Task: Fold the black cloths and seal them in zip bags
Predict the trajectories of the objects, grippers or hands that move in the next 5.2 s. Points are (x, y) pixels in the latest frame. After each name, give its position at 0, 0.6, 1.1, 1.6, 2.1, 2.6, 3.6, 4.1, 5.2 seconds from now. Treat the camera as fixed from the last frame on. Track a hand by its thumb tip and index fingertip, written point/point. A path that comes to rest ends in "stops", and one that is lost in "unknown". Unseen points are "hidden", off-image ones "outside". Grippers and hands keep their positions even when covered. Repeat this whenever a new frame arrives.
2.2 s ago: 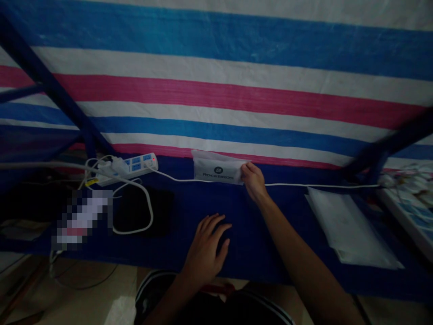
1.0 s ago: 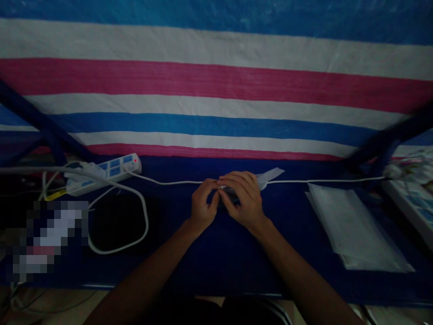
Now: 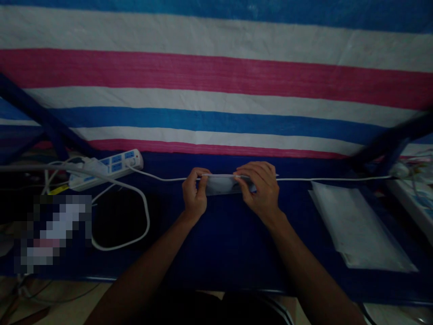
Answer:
frosted zip bag with logo and barcode: (225, 185) (221, 179) (219, 177) (220, 177) (228, 178) (231, 198) (237, 225) (233, 200) (231, 189)
black cloth: hidden hidden hidden (219, 179) (228, 183) (235, 195) (232, 220) (229, 199) (227, 190)
left hand: (206, 174)/(210, 177) (189, 166)/(194, 169) (185, 165)/(190, 170) (190, 172)/(201, 169) (202, 177)/(211, 173) (196, 178)/(213, 188) (226, 194)/(221, 201) (217, 178)/(212, 189) (212, 176)/(211, 183)
right hand: (237, 176)/(234, 175) (248, 169)/(247, 169) (253, 168)/(252, 166) (238, 177)/(237, 164) (251, 173)/(247, 161) (250, 170)/(243, 166) (273, 169)/(273, 178) (259, 192)/(261, 198) (232, 182)/(232, 182)

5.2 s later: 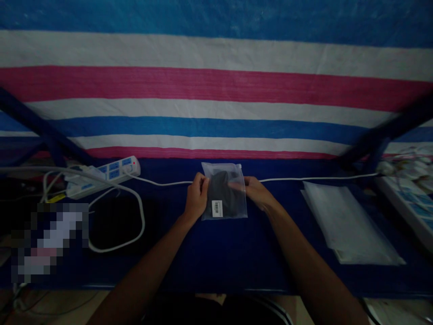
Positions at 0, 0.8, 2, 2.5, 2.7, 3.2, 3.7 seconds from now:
frosted zip bag with logo and barcode: (225, 191) (228, 197) (241, 215) (241, 215) (241, 215) (238, 213) (243, 227)
black cloth: (222, 192) (267, 174) (137, 216) (121, 223) (118, 220) stops
left hand: (207, 179)/(206, 186) (213, 186)/(213, 185) (132, 213)/(126, 206) (139, 225)/(136, 202) (149, 225)/(147, 204) stops
right hand: (226, 184)/(227, 184) (268, 160)/(266, 159) (233, 174)/(232, 169) (238, 170)/(237, 168) (239, 170)/(236, 170) (219, 213)/(221, 188) (220, 265)/(225, 227)

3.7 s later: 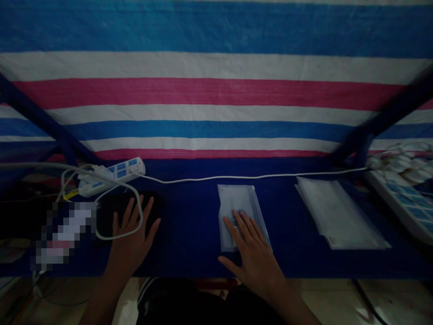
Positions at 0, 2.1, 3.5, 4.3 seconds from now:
frosted zip bag with logo and barcode: (242, 217) (340, 202) (329, 205) (329, 205)
left hand: (156, 218)/(152, 198) (224, 224)/(230, 217) (224, 222)/(225, 199) (223, 221)/(221, 197)
right hand: (221, 253)/(225, 217) (373, 223)/(358, 209) (225, 217)/(225, 195) (225, 215)/(226, 194)

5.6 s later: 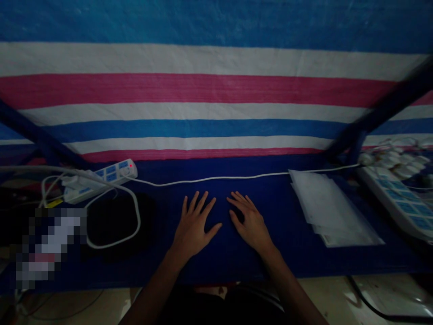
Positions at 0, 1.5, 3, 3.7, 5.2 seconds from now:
black cloth: (119, 218) (119, 218) (119, 218) (118, 217) (187, 236)
left hand: (219, 223)/(216, 199) (213, 218)/(214, 199) (211, 218)/(211, 219) (137, 243)/(139, 218) (170, 232)/(171, 218)
right hand: (232, 210)/(226, 198) (233, 208)/(228, 204) (235, 209)/(229, 208) stops

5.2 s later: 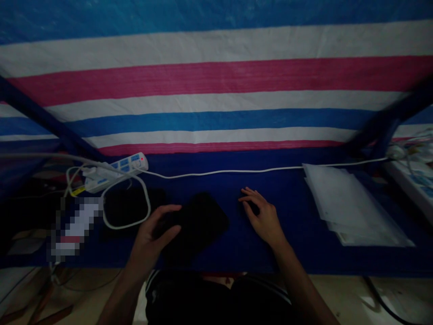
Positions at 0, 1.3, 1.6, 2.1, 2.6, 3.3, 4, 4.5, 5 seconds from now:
black cloth: (195, 226) (217, 214) (218, 214) (220, 211) (223, 214) (225, 214) (223, 212) (226, 209) (227, 211)
left hand: (179, 222)/(180, 209) (210, 222)/(221, 207) (210, 219)/(219, 207) (209, 210)/(215, 201) (209, 188)/(209, 192) (212, 199)/(222, 193) (218, 203)/(225, 190) (202, 200)/(216, 201) (209, 202)/(216, 196)
right hand: (244, 202)/(238, 201) (230, 227)/(223, 199) (234, 220)/(223, 201) (231, 205)/(228, 206) (234, 196)/(234, 199) (243, 188)/(241, 179) (226, 206)/(225, 181) (241, 190)/(241, 177) (246, 189)/(243, 188)

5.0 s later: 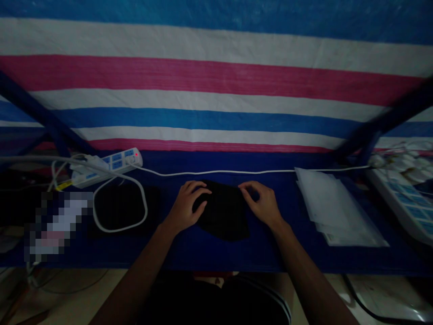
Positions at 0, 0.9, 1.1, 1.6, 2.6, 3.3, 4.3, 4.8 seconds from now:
black cloth: (223, 210) (222, 211) (221, 213) (220, 222) (224, 221) (218, 209) (227, 223) (214, 214)
left hand: (205, 201)/(212, 195) (199, 197)/(210, 187) (201, 198)/(208, 199) (197, 204)/(204, 213) (208, 211)/(223, 204) (207, 239)/(211, 241) (224, 265)/(238, 259) (211, 230)/(209, 212)
right hand: (242, 189)/(239, 188) (237, 201)/(237, 200) (236, 205)/(235, 201) (255, 239)/(237, 228) (237, 197)/(228, 189) (244, 188)/(243, 196) (246, 188)/(241, 178) (254, 184)/(250, 179)

